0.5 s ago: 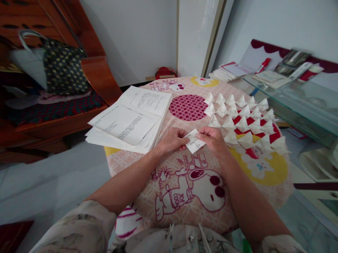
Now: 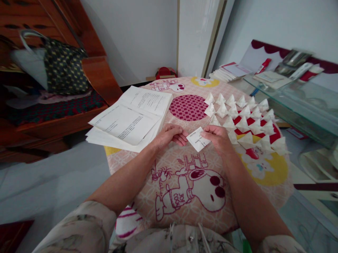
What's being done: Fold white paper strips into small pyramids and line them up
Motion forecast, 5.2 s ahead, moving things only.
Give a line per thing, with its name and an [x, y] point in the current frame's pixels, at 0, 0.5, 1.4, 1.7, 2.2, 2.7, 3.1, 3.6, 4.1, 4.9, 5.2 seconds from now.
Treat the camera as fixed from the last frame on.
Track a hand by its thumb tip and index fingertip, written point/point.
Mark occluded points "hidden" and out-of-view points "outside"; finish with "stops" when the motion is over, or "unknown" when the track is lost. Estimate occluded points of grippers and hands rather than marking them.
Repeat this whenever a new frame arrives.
white printed folded paper: [199, 140] [191, 146] [198, 145] [197, 138] [196, 133] [190, 137] [186, 145] stops
left hand: [187, 130]/[188, 137] [195, 138]/[187, 143] [192, 144]/[188, 145] [193, 140]/[188, 140] [191, 137]/[186, 137] [184, 137]/[186, 139] [181, 139]/[186, 142] [181, 151]/[185, 149] [184, 144]/[181, 147] stops
right hand: [200, 134]/[202, 135] [192, 139]/[194, 141] [196, 135]/[198, 139] [195, 135]/[196, 137] [196, 133]/[195, 133] [194, 137]/[190, 139] [193, 148]/[189, 152] [194, 148]/[191, 152] [195, 144]/[195, 147] [198, 145]/[199, 148] [199, 145]/[198, 148]

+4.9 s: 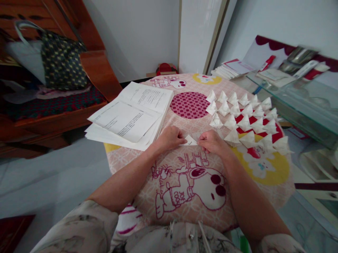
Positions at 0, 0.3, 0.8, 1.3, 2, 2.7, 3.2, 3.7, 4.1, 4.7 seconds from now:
white printed folded paper: [190, 141] [189, 142] [189, 141] [189, 141] [190, 141] [187, 139] [185, 141] [190, 140] [192, 136] [192, 134]
left hand: [184, 141]/[181, 143] [184, 141]/[181, 143] [184, 141]/[181, 143] [185, 141]/[181, 142] [184, 141]/[181, 143] [185, 142]/[184, 136] [177, 143]/[183, 140] [187, 139]/[181, 142] [192, 136]/[186, 140] [191, 143]/[191, 144]
right hand: [199, 143]/[200, 146] [200, 143]/[199, 147] [200, 143]/[200, 146] [195, 141]/[196, 141] [197, 139]/[195, 140] [193, 142]/[189, 143] [192, 143]/[190, 143] [195, 135]/[197, 136] [191, 138]/[195, 144] [190, 138]/[195, 144]

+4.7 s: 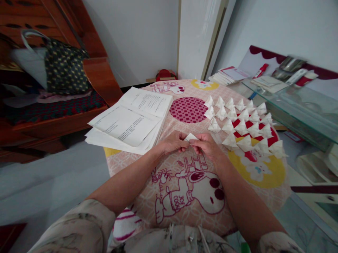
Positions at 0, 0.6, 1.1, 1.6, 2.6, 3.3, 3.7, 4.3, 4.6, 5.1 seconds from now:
left hand: [190, 147]/[190, 147] [186, 143]/[184, 144] [195, 140]/[186, 144] [191, 135]/[184, 142] [188, 131]/[189, 129] [192, 139]/[192, 134] [191, 138]/[192, 134] [191, 138]/[192, 134] [188, 134]/[191, 136] [187, 134]/[184, 139]
right hand: [189, 142]/[194, 148] [193, 139]/[198, 145] [192, 140]/[195, 146] [194, 137]/[199, 146] [192, 137]/[190, 131] [192, 137]/[190, 131] [191, 139]/[189, 131] [192, 140]/[188, 131] [190, 139]/[188, 130] [191, 136]/[190, 135]

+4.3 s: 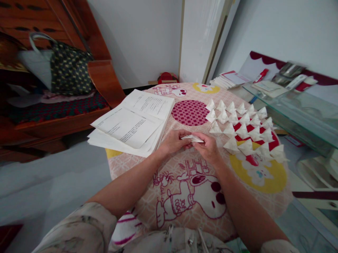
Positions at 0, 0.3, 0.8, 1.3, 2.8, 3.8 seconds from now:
left hand: [193, 141]/[193, 136] [190, 137]/[192, 138] [188, 137]/[186, 142] unknown
right hand: [193, 143]/[190, 133] [191, 142]/[189, 133] [193, 139]/[192, 138] [189, 143]/[185, 139] [197, 138]/[199, 148] [194, 139]/[196, 149]

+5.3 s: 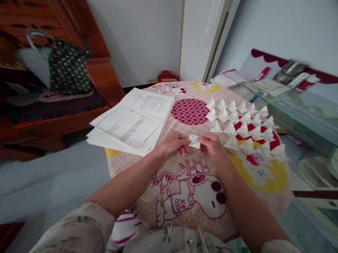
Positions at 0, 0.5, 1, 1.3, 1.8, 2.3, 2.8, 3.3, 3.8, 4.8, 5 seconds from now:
white printed folded paper: [194, 141] [193, 151] [191, 152] [190, 152] [191, 151] stops
left hand: [194, 143]/[190, 147] [190, 148]/[192, 149] [184, 153]/[191, 153] [184, 153]/[191, 152] [186, 149]/[188, 151] [187, 145]/[186, 148] [186, 144]/[185, 147] [184, 145]/[185, 146] [188, 147]/[191, 149] stops
right hand: [197, 138]/[200, 144] [193, 147]/[199, 151] [197, 150]/[193, 153] [195, 154]/[193, 157] [195, 151]/[196, 157] [196, 149]/[198, 153] [196, 148]/[196, 152] [196, 148]/[197, 152] [196, 149]/[198, 152] [202, 151]/[200, 151] [200, 149]/[198, 149]

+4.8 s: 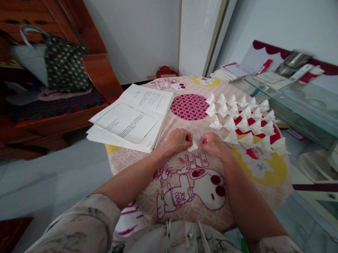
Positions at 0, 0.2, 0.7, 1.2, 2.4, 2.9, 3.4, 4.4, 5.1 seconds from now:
white printed folded paper: [193, 145] [193, 145] [190, 145] [191, 145] [192, 139] [191, 139] [192, 144] stops
left hand: [189, 143]/[190, 144] [189, 143]/[190, 144] [180, 140]/[187, 140] [187, 146]/[190, 140] [195, 135]/[191, 139] [193, 135]/[192, 139] [190, 143]/[193, 138] [190, 142]/[189, 142] [191, 140]/[188, 141]
right hand: [202, 147]/[200, 146] [199, 145]/[198, 144] [196, 146]/[195, 142] [194, 147]/[195, 143] [196, 136]/[199, 141] [195, 134]/[200, 142] [196, 141]/[201, 146] [199, 146]/[199, 149] [199, 145]/[198, 147]

